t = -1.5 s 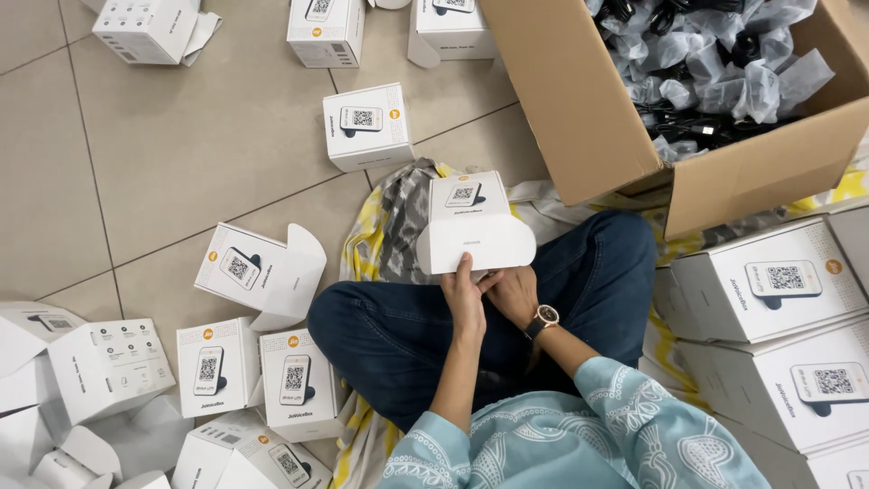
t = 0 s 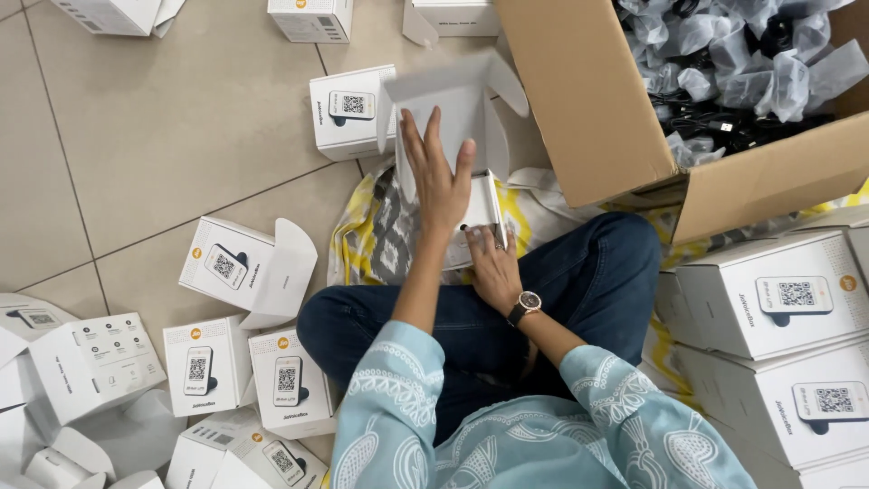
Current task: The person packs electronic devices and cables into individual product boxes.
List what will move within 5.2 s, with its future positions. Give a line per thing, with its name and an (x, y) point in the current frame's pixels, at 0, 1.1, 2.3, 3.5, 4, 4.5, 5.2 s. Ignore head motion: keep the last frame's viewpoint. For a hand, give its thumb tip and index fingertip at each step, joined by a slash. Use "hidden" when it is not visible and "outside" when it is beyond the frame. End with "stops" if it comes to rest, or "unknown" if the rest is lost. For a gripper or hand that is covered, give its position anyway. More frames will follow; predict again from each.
white cardboard insert: (477, 208) (479, 230) (484, 229) (485, 238) stops
left hand: (470, 143)/(434, 112) (478, 235)/(478, 234) (470, 228)/(471, 218) (652, 92)/(659, 70) (643, 88)/(634, 84) (638, 100)/(630, 81) (701, 94)/(695, 69)
right hand: (472, 271)/(471, 232) (471, 264)/(474, 251) (472, 266)/(479, 255) (650, 131)/(667, 140) (660, 128)/(670, 139) (667, 125)/(675, 128) (684, 113)/(687, 118)

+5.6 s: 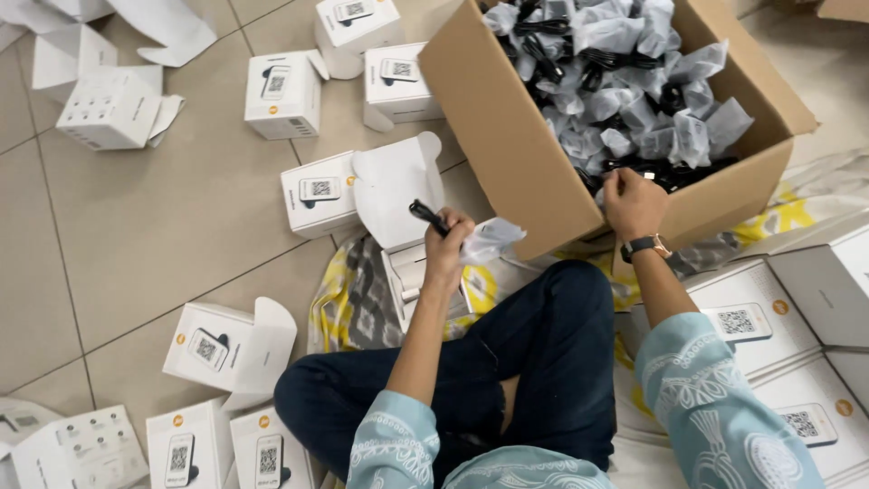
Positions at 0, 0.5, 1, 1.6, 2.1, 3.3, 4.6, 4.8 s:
white product box: (418, 269) (418, 269) (418, 269) (418, 269) (418, 269) (427, 250) (424, 246) (424, 243)
coiled black cable: (428, 216) (414, 297) (448, 253) stops
adapter in plastic bag: (489, 240) (444, 310) (469, 281) (450, 279) (454, 278) (433, 263) (434, 258) (434, 253)
left hand: (470, 227)/(452, 229) (431, 305)/(414, 313) (443, 288)/(426, 268) (428, 288)/(428, 279) (424, 278)/(424, 275) (438, 272)/(421, 240) (429, 266)/(419, 241) (437, 268)/(421, 248)
right hand: (612, 173)/(616, 181) (474, 292)/(448, 307) (505, 275)/(495, 267) (485, 268)/(470, 259) (487, 267)/(478, 268) (444, 296)/(452, 264) (440, 296)/(446, 272) (440, 295)/(446, 271)

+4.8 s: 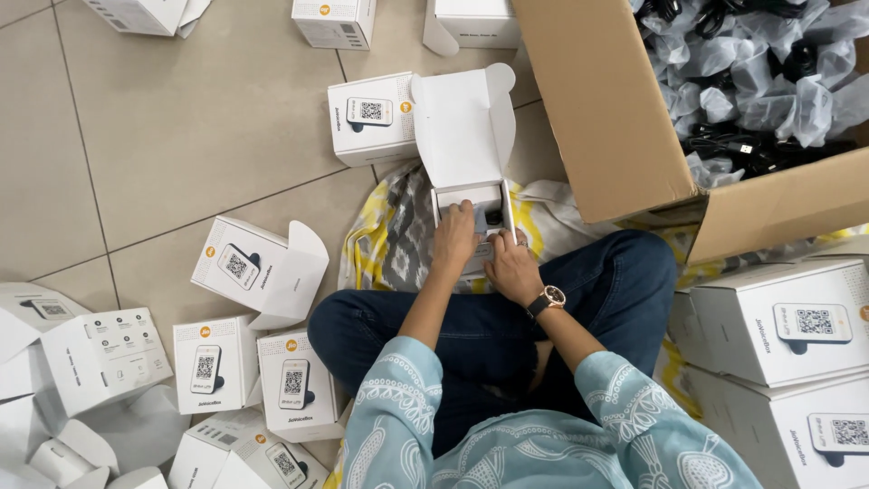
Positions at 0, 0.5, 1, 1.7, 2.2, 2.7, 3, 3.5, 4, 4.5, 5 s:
white product box: (470, 206) (466, 211) (465, 210) (467, 211) (469, 209) (472, 209) (479, 223) (485, 225) (483, 236) stops
white cardboard insert: hidden (470, 256) (471, 249) (472, 224) (477, 222) (470, 230) (470, 230) hidden hidden hidden hidden
left hand: (481, 234)/(467, 212) (474, 243)/(469, 243) (477, 229)/(471, 230) (467, 254)/(473, 209) (466, 222)/(467, 193) (443, 170)/(426, 158) (463, 246)/(438, 221) (465, 260)/(460, 246) (474, 319)/(463, 297) (461, 246)/(439, 228) (470, 257)/(466, 258)
right hand: (484, 262)/(492, 238) (484, 262)/(495, 219) (482, 261)/(498, 219) (486, 259)/(493, 223) (486, 262)/(487, 227) (485, 261)/(488, 226) (494, 266)/(494, 237) (526, 230)/(517, 229) (550, 264)/(544, 239) (495, 235)/(508, 205) (495, 250)/(506, 251)

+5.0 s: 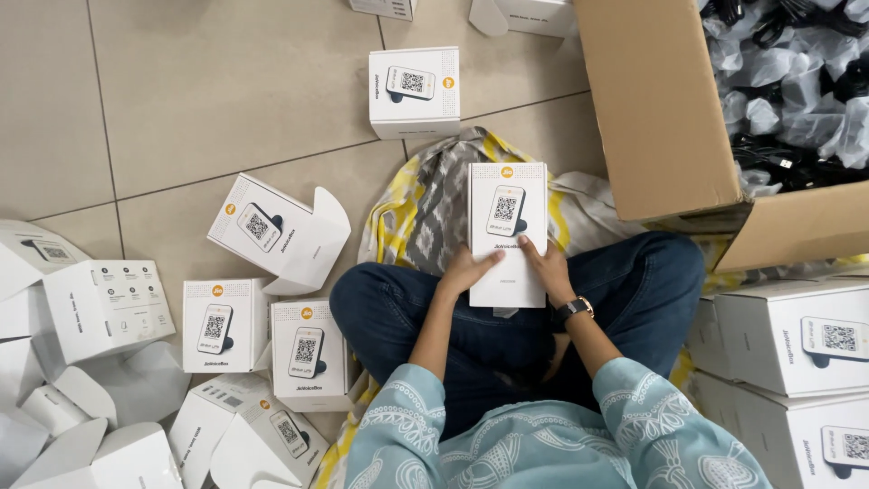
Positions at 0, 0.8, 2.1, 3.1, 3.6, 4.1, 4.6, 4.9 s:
white product box: (508, 228) (508, 222) (512, 208) (512, 207) (535, 205) outside outside outside
left hand: (494, 243)/(487, 244) (511, 268)/(478, 237) (512, 272)/(477, 226) (489, 234)/(488, 246) (506, 257)/(489, 237) outside outside outside
right hand: (522, 238)/(530, 241) (535, 243)/(535, 238) (531, 250)/(536, 233) (553, 233)/(539, 241) (582, 262)/(588, 236) outside outside outside

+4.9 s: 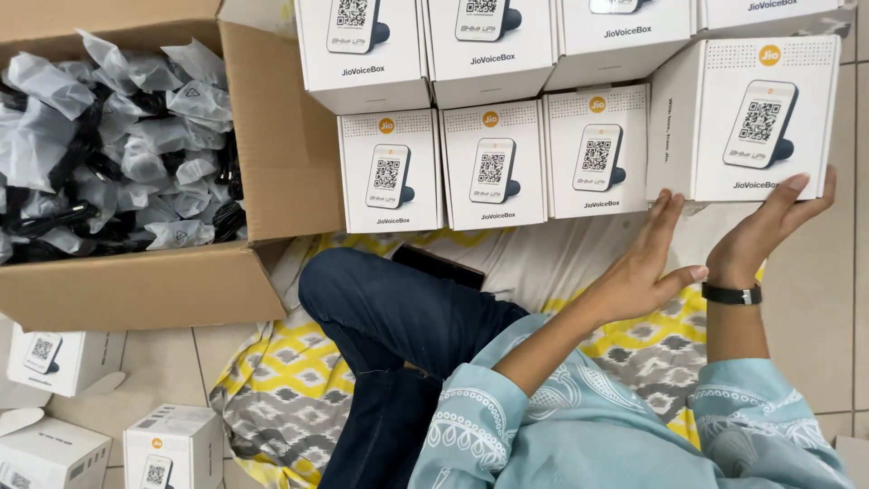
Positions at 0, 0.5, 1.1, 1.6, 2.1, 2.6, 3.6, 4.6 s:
white product box: (747, 120) (663, 119) hidden hidden hidden hidden hidden hidden
white product box: (172, 452) (172, 452) (172, 452) (172, 452) (176, 482) (277, 408) (279, 416) (286, 406)
left hand: (703, 268)/(672, 192) (566, 297)/(556, 250) (274, 481)/(263, 481) outside outside (304, 456)/(318, 454) (295, 479)/(314, 446) (280, 488)/(301, 464)
right hand: (807, 182)/(822, 166) (686, 178)/(744, 154) (270, 464)/(251, 459) (211, 465)/(175, 443) (133, 488)/(136, 463) (257, 427)/(271, 402) (273, 433)/(287, 414) (285, 421)/(294, 403)

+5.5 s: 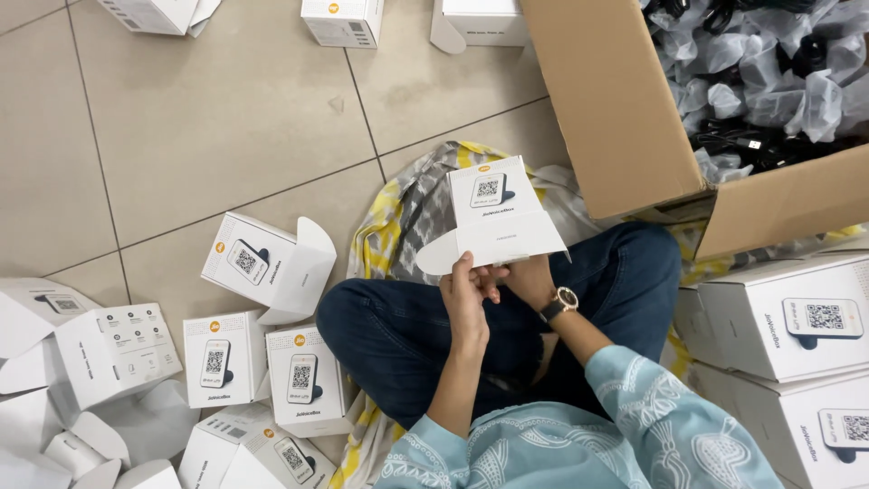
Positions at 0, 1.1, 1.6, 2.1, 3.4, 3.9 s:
white product box: (497, 215) (490, 190) (484, 190) (490, 202) (481, 189) (498, 182)
white cardboard insert: hidden (495, 205) (490, 208) (486, 158) (425, 204) (443, 199)
left hand: (465, 253)/(481, 271) (491, 228)/(476, 173) (499, 200)/(476, 177) (482, 162)/(454, 161) (435, 217)/(415, 204) (683, 174)/(691, 141)
right hand: (495, 262)/(497, 253) (489, 244)/(495, 248) (488, 246)/(491, 245) (478, 251)/(496, 255) (482, 229)/(488, 209) (714, 103)/(712, 96)

